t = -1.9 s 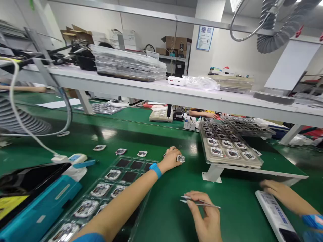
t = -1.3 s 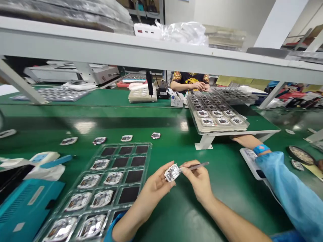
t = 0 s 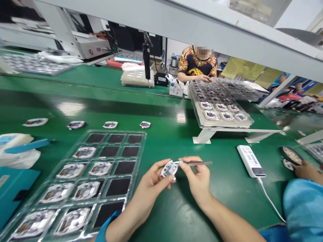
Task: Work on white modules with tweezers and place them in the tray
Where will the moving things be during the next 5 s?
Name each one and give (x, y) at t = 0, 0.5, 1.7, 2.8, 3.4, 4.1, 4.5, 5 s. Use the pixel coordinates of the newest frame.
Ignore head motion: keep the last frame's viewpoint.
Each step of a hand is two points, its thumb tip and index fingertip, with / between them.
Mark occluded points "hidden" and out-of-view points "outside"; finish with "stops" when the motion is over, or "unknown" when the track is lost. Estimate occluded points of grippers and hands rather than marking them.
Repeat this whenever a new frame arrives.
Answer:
metal tweezers: (193, 163) (189, 189) (192, 167) (191, 162) (192, 162) (193, 163) (193, 163) (192, 165)
white electronic module: (170, 169) (169, 170) (168, 176) stops
left hand: (177, 174)/(172, 161) (176, 176)/(173, 162) (170, 168)/(174, 167) (175, 176)/(175, 166) (173, 177)/(174, 166) (172, 178)/(174, 165) (173, 177)/(174, 164) (171, 169)/(172, 168)
right hand: (181, 163)/(182, 161) (170, 183)/(167, 186) (179, 169)/(180, 170) (180, 164)/(183, 164) (181, 162)/(183, 164) (182, 164)/(184, 165) (182, 165)/(184, 166) (179, 166)/(181, 168)

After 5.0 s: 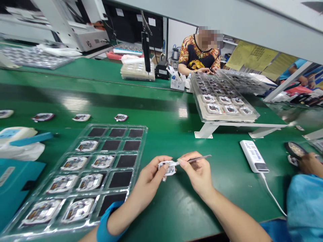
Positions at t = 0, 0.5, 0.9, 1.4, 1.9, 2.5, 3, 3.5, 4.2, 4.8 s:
metal tweezers: (193, 160) (191, 160) (191, 157) (191, 157) (191, 157) (191, 159) (191, 159) (192, 160) (196, 178) (195, 181)
white electronic module: (168, 168) (170, 170) (171, 169) (172, 170) (171, 169) (170, 169) (170, 169) (170, 171) (166, 173) (166, 176)
left hand: (172, 163)/(173, 162) (169, 161)/(174, 162) (170, 164)/(175, 163) (172, 169)/(176, 163) (172, 170)/(176, 162) (171, 170)/(175, 162) (170, 164)/(173, 162) (170, 159)/(172, 165) (169, 160)/(169, 168) (172, 164)/(170, 171)
right hand: (179, 160)/(182, 162) (177, 162)/(179, 163) (179, 158)/(181, 160) (179, 159)/(182, 160) (180, 158)/(182, 160) (179, 159)/(181, 160) (178, 161)/(180, 161) (179, 162)/(182, 162) (175, 176)/(175, 180) (174, 179)/(171, 182)

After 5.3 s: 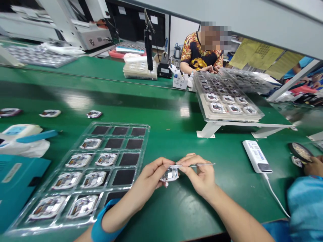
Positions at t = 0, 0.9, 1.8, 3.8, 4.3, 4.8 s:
metal tweezers: (195, 165) (193, 166) (197, 165) (199, 162) (195, 157) (193, 158)
white electronic module: (170, 173) (173, 173) (169, 162) (126, 109) stops
white electronic module: (91, 143) (91, 143) (91, 143) hidden (172, 165) (171, 169)
left hand: (174, 164)/(174, 170) (176, 163)/(174, 170) (170, 165)/(170, 152) unknown
right hand: (180, 167)/(180, 168) (179, 166)/(179, 168) (183, 165)/(184, 164) (189, 161)/(189, 160) (184, 157)/(185, 157) (183, 159)/(184, 160)

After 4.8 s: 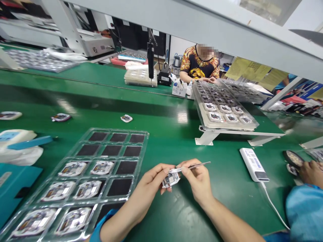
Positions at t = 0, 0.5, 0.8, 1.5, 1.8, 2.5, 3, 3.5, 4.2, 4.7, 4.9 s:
metal tweezers: (192, 167) (198, 187) (198, 191) (193, 173) (194, 170) (195, 170) (195, 171) (196, 170) (196, 169) (197, 171) (195, 175)
white electronic module: (171, 178) (168, 180) (167, 181) (169, 182) (169, 182) (170, 181) (168, 184) stops
left hand: (173, 167)/(176, 171) (173, 167)/(173, 173) (174, 169)/(174, 175) (174, 171)/(173, 180) (174, 170)/(172, 178) (174, 175)/(175, 176) (174, 176)/(176, 177) (177, 177)/(177, 177) (174, 179)/(177, 179) (175, 180)/(179, 179) (174, 182)/(177, 180)
right hand: (182, 168)/(184, 168) (179, 184)/(176, 187) (179, 187)/(175, 190) (179, 175)/(180, 176) (182, 172)/(182, 173) (182, 172)/(183, 173) (183, 174)/(183, 174) (184, 172)/(184, 172) (184, 171)/(185, 171) (185, 172)/(185, 173) (179, 177)/(180, 177)

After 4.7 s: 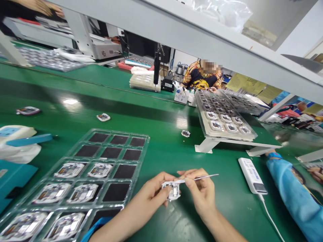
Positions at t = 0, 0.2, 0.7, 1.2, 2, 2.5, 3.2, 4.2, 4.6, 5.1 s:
metal tweezers: (198, 178) (196, 183) (198, 182) (196, 184) (192, 187) (190, 186) (203, 181) (194, 181) (194, 172) (194, 172)
white electronic module: (172, 190) (170, 190) (173, 186) (177, 190) (150, 121) (145, 122) stops
white electronic module: (186, 133) (186, 133) (186, 133) (186, 133) (186, 133) (183, 128) (189, 181) (175, 187) (179, 182) (178, 182)
left hand: (176, 187)/(180, 186) (174, 189)/(177, 187) (174, 181)/(176, 182) (173, 177)/(173, 179) (148, 126)/(146, 123) (175, 130)/(174, 125) (179, 183)/(177, 167) (179, 194)/(178, 177) (174, 177)/(176, 176) (173, 177)/(175, 176)
right hand: (187, 179)/(187, 180) (180, 184)/(181, 184) (183, 182)/(183, 183) (181, 182)/(180, 182) (178, 185)/(178, 187) (177, 183)/(176, 183) (188, 180)/(190, 179) (179, 181)/(181, 181) (183, 172)/(183, 174) (184, 172)/(184, 174)

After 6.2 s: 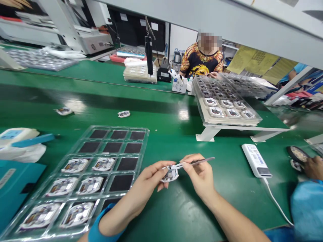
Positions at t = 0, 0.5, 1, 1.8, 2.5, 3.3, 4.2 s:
left hand: (172, 167)/(176, 166) (176, 170)/(177, 166) (175, 173)/(177, 167) (174, 176)/(177, 167) (174, 175)/(176, 166) (171, 164)/(176, 167) (172, 171)/(177, 169)

